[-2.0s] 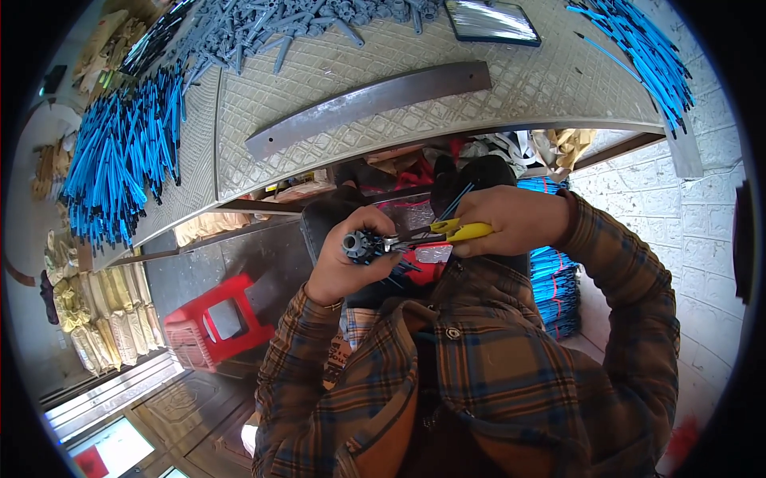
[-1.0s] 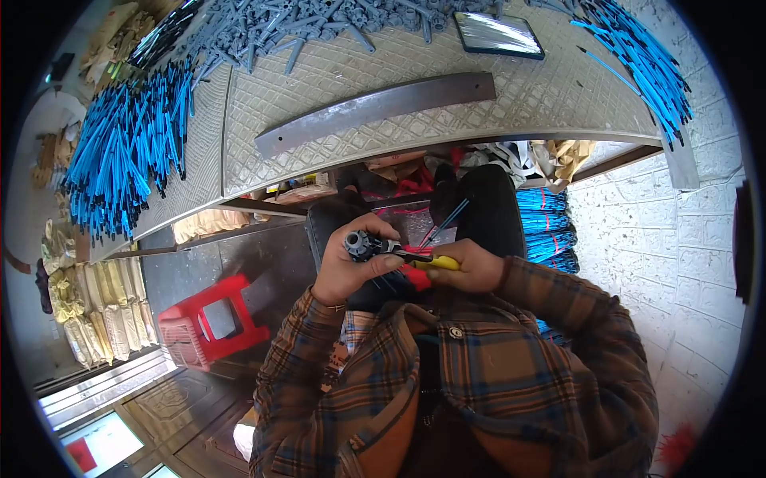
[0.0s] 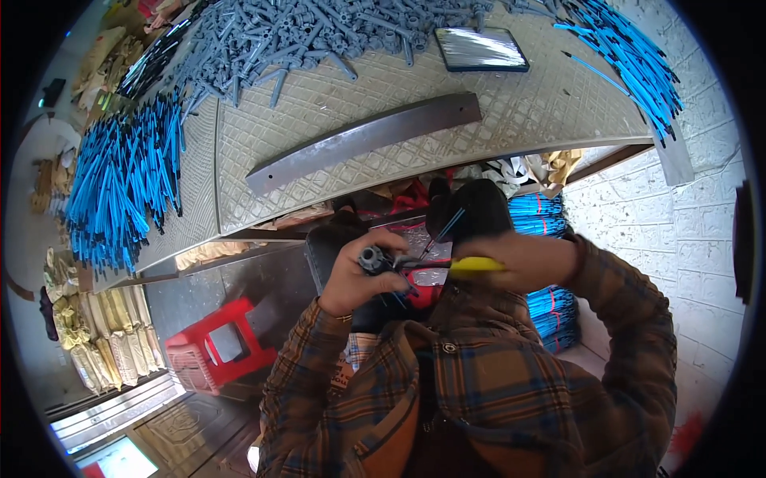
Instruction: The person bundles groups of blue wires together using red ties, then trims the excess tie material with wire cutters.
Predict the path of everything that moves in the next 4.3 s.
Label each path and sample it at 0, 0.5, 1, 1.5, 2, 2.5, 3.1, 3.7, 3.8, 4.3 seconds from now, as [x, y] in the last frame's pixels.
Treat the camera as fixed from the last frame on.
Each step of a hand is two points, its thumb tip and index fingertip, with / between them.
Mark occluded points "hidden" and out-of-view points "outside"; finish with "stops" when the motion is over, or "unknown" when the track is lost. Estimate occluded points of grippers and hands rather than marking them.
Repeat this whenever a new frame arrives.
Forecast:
yellow-handled wire cutters: [450, 264] [454, 297] [455, 298] [454, 277] [443, 265] [447, 292] [452, 276] [457, 286] [456, 286] [450, 287]
bundle of blue ribs with black tips: [391, 269] [394, 274] [396, 273] [392, 268] [386, 270] [395, 279] [393, 278] [395, 286] stops
left hand: [408, 291]/[401, 250] [412, 288]/[408, 250] [417, 304]/[414, 265] [420, 298]/[415, 259] [409, 293]/[406, 246] [406, 311]/[416, 256] [412, 301]/[413, 269] [411, 309]/[413, 281] stops
right hand: [478, 286]/[454, 250] [481, 308]/[460, 305] [474, 307]/[447, 327] [487, 301]/[460, 298] [476, 305]/[453, 283] [469, 301]/[456, 321] [476, 287]/[468, 290] [479, 294]/[478, 297] [478, 294]/[479, 296] [471, 297]/[469, 298]

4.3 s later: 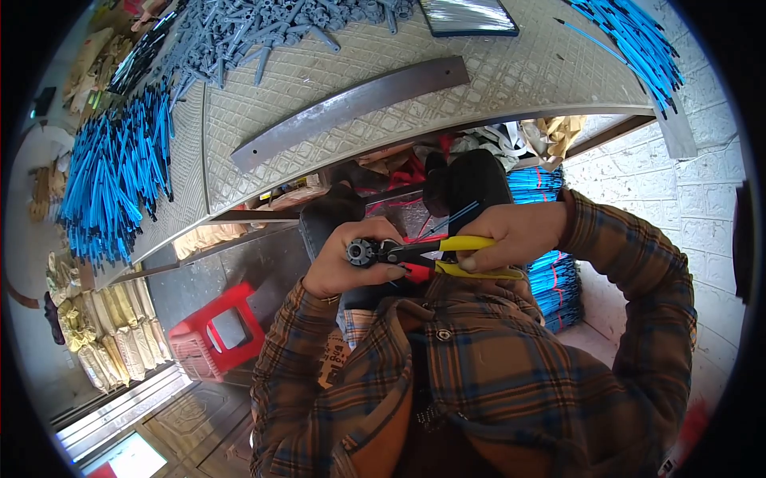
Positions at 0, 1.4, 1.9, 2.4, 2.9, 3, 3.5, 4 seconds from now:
yellow-handled wire cutters: [439, 256] [419, 239] [417, 242] [563, 80] [566, 73] stops
bundle of blue ribs with black tips: [381, 257] [380, 254] [377, 255] [481, 242] [318, 238] [336, 250] [385, 262] [378, 304]
left hand: [397, 279]/[398, 250] [390, 248]/[388, 219] [385, 254]/[384, 217] [486, 261]/[507, 218] [189, 240]/[204, 197] [185, 233]/[202, 198] [303, 235]/[323, 223] [356, 297]/[371, 308]
right hand: [463, 267]/[462, 269] [438, 263]/[451, 245] [432, 272]/[434, 255] [570, 113]/[577, 100] [501, 185]/[491, 142] [446, 220]/[426, 170] [408, 280]/[373, 246] [414, 315]/[376, 270]

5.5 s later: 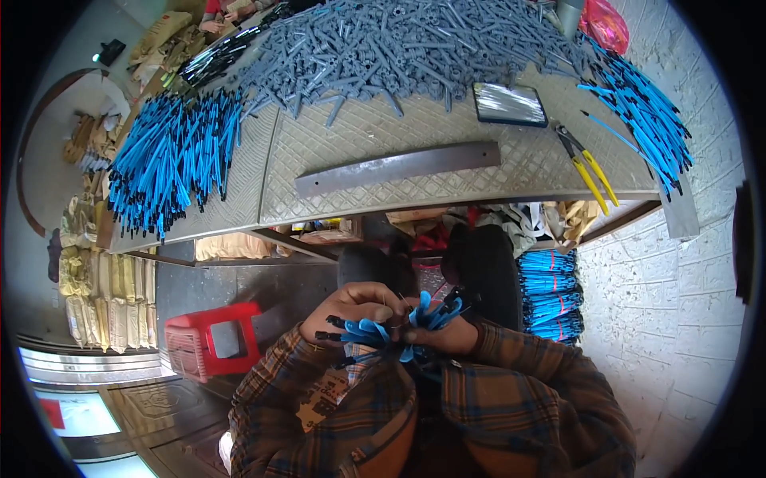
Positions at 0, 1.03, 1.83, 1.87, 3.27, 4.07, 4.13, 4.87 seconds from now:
bundle of blue ribs with black tips: [397, 327] [407, 320] [392, 332] [393, 332] [395, 338] [396, 346] [396, 348] [378, 261]
gray notched plastic hub: hidden [382, 241] [390, 320] [391, 319] [388, 327] [395, 340] [395, 342] [382, 264]
left hand: [386, 307]/[400, 311] [368, 247]/[378, 226] [382, 321]/[394, 313] [383, 321]/[394, 314] [385, 342]/[388, 317] [379, 359]/[389, 325] [377, 362]/[388, 328] [347, 304]/[322, 269]
right hand: [408, 340]/[391, 326] [418, 330]/[399, 315] [404, 342]/[388, 321] [404, 341]/[388, 320] [399, 344]/[385, 327] [405, 341]/[391, 333] [406, 344]/[392, 337] [386, 285]/[382, 260]

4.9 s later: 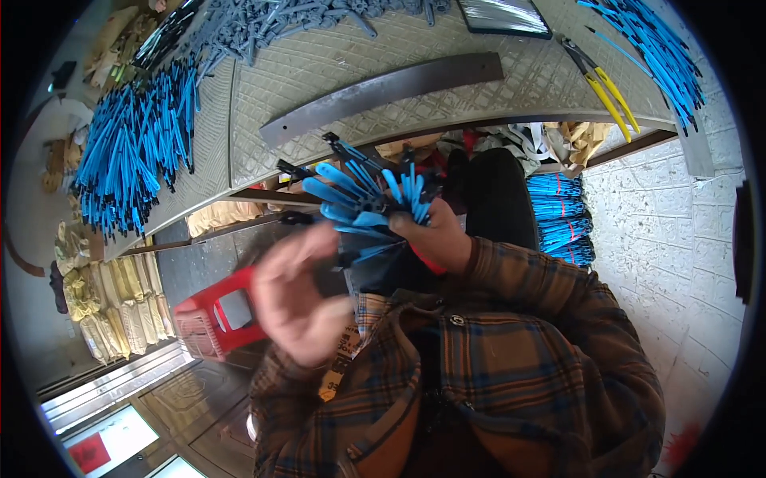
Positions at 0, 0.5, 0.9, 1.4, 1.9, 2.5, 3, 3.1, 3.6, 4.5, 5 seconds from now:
yellow-handled wire cutters: [597, 81] [597, 81] [597, 81] [597, 81] [597, 81] [584, 73] [447, 211] [443, 211] [436, 203] [428, 214] [441, 261]
bundle of blue ribs with black tips: [369, 203] [341, 227] [354, 234] [366, 236] [381, 232] [349, 225] [365, 226] [361, 227] [358, 226] [354, 228] [362, 241]
gray notched plastic hub: [373, 206] [348, 226] [361, 238] [363, 246] [379, 238] [351, 232] [359, 237] [353, 239] [348, 237] [348, 238] [355, 249]
left hand: [335, 267]/[297, 228] [366, 243]/[352, 218] [372, 248]/[367, 225] [390, 248]/[376, 229] [398, 243]/[384, 228] [376, 234]/[368, 226] [397, 258]/[392, 217] [393, 261]/[388, 216] [388, 257]/[383, 207] [389, 264]/[385, 217] [390, 278]/[393, 234]
right hand: [382, 230]/[373, 200] [367, 274]/[363, 214] [411, 281]/[379, 223] [411, 247]/[389, 219] [402, 239]/[400, 231] [591, 89]/[601, 80] [481, 218]/[466, 200] [474, 212]/[461, 193] [461, 201]/[449, 181] [457, 211]/[447, 197] [475, 282]/[440, 256]

